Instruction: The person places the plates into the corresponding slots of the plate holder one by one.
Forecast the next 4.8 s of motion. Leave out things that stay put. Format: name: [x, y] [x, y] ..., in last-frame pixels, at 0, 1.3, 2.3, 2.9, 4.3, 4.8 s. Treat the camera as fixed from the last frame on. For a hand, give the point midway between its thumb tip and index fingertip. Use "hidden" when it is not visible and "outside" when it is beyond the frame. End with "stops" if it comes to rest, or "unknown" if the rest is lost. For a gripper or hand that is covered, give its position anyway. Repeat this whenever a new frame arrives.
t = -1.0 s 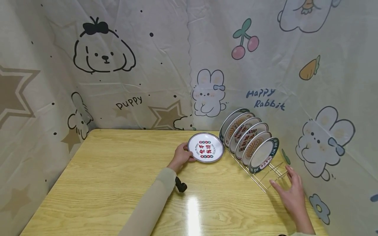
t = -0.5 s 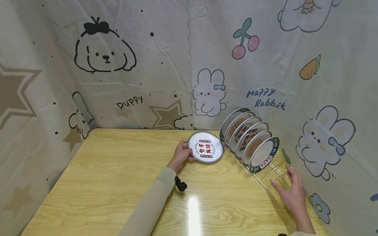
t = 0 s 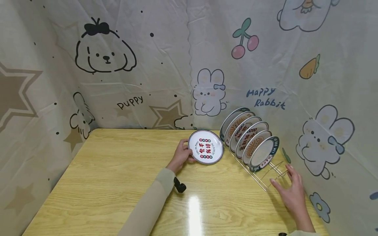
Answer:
white plate with red Chinese characters: [206, 147] [206, 149] [219, 153] [237, 156] [235, 159] [235, 162]
wire plate rack with patterned plates: [253, 147] [253, 147] [254, 147] [248, 144] [220, 147] [219, 147]
left hand: [190, 145] [189, 149] [202, 159] [219, 163] [220, 168] [221, 170]
right hand: [277, 170] [277, 170] [276, 169] [269, 170] [243, 173] [242, 173]

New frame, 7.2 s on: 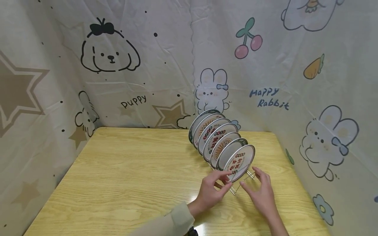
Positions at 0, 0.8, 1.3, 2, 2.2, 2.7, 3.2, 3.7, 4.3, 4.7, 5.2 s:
white plate with red Chinese characters: [239, 164] [239, 163] [238, 163] [229, 164] [223, 165] [203, 166] [192, 164] [189, 163] stops
wire plate rack with patterned plates: [220, 147] [220, 146] [220, 146] [216, 145] [213, 144] [202, 143] [194, 142] [190, 141] stops
left hand: [230, 176] [243, 179] [242, 179] [229, 181] [220, 181] [194, 180] [180, 177] [178, 176] stops
right hand: [245, 172] [254, 167] [254, 167] [244, 172] [236, 173] [212, 178] [198, 179] [195, 177] [194, 176] stops

